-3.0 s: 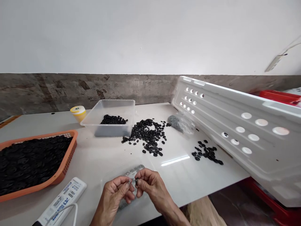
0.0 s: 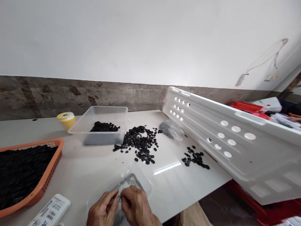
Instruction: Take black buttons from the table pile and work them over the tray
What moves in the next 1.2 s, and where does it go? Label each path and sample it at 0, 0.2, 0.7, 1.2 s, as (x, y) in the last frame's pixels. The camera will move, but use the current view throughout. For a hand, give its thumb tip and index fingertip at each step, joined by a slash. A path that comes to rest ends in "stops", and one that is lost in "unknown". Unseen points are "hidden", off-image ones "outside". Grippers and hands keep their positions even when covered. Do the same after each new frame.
left hand: (120, 196)/(121, 189) (119, 199)/(123, 191) (118, 197)/(120, 204) (116, 195)/(120, 197)

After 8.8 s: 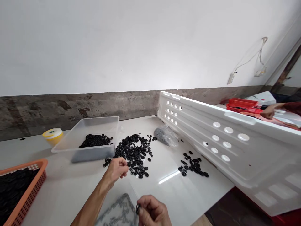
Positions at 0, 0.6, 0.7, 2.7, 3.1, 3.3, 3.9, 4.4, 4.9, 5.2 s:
left hand: (129, 167)/(128, 169) outside/(106, 217) outside outside outside outside outside outside outside outside

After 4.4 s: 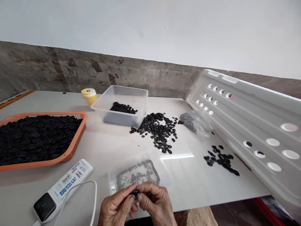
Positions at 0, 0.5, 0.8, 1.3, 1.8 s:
black button: (136, 193) (138, 199) (140, 206) (139, 213) (138, 211)
black button: (134, 193) (136, 199) (137, 205) (136, 212) (136, 210)
left hand: (134, 195)/(136, 184) (137, 196)/(141, 199) (139, 201)/(145, 213) (141, 209)/outside (140, 208)/outside
right hand: (139, 195)/(136, 192) (140, 199)/(139, 193) (143, 206)/(140, 198) (142, 214)/(140, 204) (141, 214)/(140, 204)

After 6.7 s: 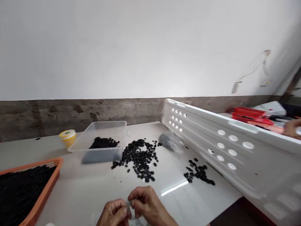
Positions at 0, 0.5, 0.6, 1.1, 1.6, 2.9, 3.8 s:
black button: hidden hidden hidden (132, 203) (109, 224) (110, 225) (113, 221)
small grey insert: (128, 203) (128, 204) (128, 205) (127, 205) (107, 220) (108, 223) (111, 219)

